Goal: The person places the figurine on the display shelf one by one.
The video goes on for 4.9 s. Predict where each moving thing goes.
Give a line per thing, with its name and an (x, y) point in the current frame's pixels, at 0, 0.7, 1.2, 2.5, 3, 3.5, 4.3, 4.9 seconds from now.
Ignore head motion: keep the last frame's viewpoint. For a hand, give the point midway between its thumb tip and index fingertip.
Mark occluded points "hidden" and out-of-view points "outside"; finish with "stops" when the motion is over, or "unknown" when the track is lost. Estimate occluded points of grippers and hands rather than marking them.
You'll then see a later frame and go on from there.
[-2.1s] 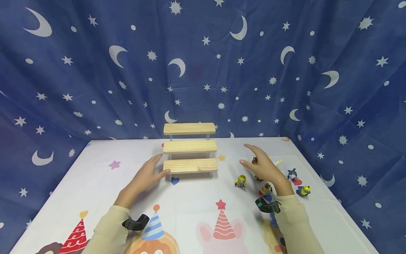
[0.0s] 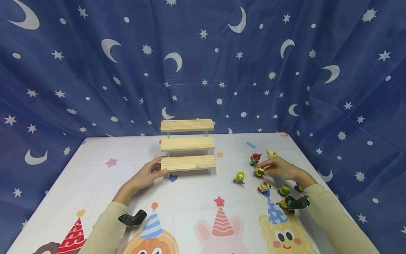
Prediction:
yellow minion figurine with black mask: (259, 172) (258, 173) (260, 167) (234, 146) (221, 134) (202, 122) (179, 117) (169, 120)
right hand: (260, 170) (257, 172) (261, 165) (234, 142) (219, 129) (202, 118) (178, 112) (167, 115)

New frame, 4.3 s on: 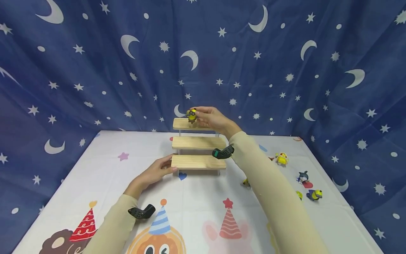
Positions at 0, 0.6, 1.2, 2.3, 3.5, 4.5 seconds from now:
yellow minion figurine with black mask: (192, 116) (181, 118) (201, 188) (204, 193) (200, 153) (185, 119)
right hand: (192, 111) (181, 113) (184, 122) (201, 191) (195, 149) (185, 115)

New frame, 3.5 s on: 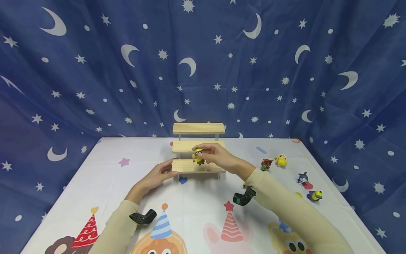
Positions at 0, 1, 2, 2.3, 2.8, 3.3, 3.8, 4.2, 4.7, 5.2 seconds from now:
yellow minion figurine with black mask: (199, 156) (184, 123) (180, 122) stops
right hand: (194, 153) (184, 119) (179, 119) (178, 120) (178, 120) (178, 119) (187, 114) (195, 113) (212, 116) (236, 128)

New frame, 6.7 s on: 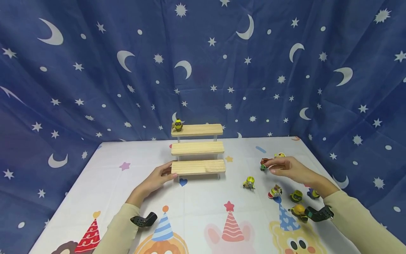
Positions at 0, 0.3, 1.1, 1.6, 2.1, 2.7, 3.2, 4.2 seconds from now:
minion figurine with red and white outfit: (275, 192) (275, 192) (274, 191) (271, 180) (250, 159) (232, 143) (228, 140) (211, 131)
right hand: (267, 168) (272, 182) (271, 190) (270, 177) (250, 153) (232, 138) (227, 133) (210, 125)

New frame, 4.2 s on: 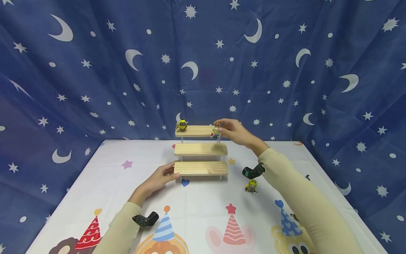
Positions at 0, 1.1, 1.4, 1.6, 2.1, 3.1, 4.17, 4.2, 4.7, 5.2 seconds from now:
minion figurine with red and white outfit: (216, 132) (203, 125) stops
right hand: (215, 126) (201, 119) (199, 121) (199, 122) (200, 122) (205, 119) (239, 137) (240, 137) (255, 153) (271, 174)

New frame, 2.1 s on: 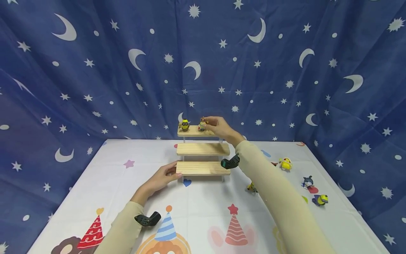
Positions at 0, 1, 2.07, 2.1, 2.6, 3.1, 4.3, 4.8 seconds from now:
right hand: (202, 122) (208, 119) (242, 137) (243, 138) (258, 153) (274, 175) (302, 197) (302, 200)

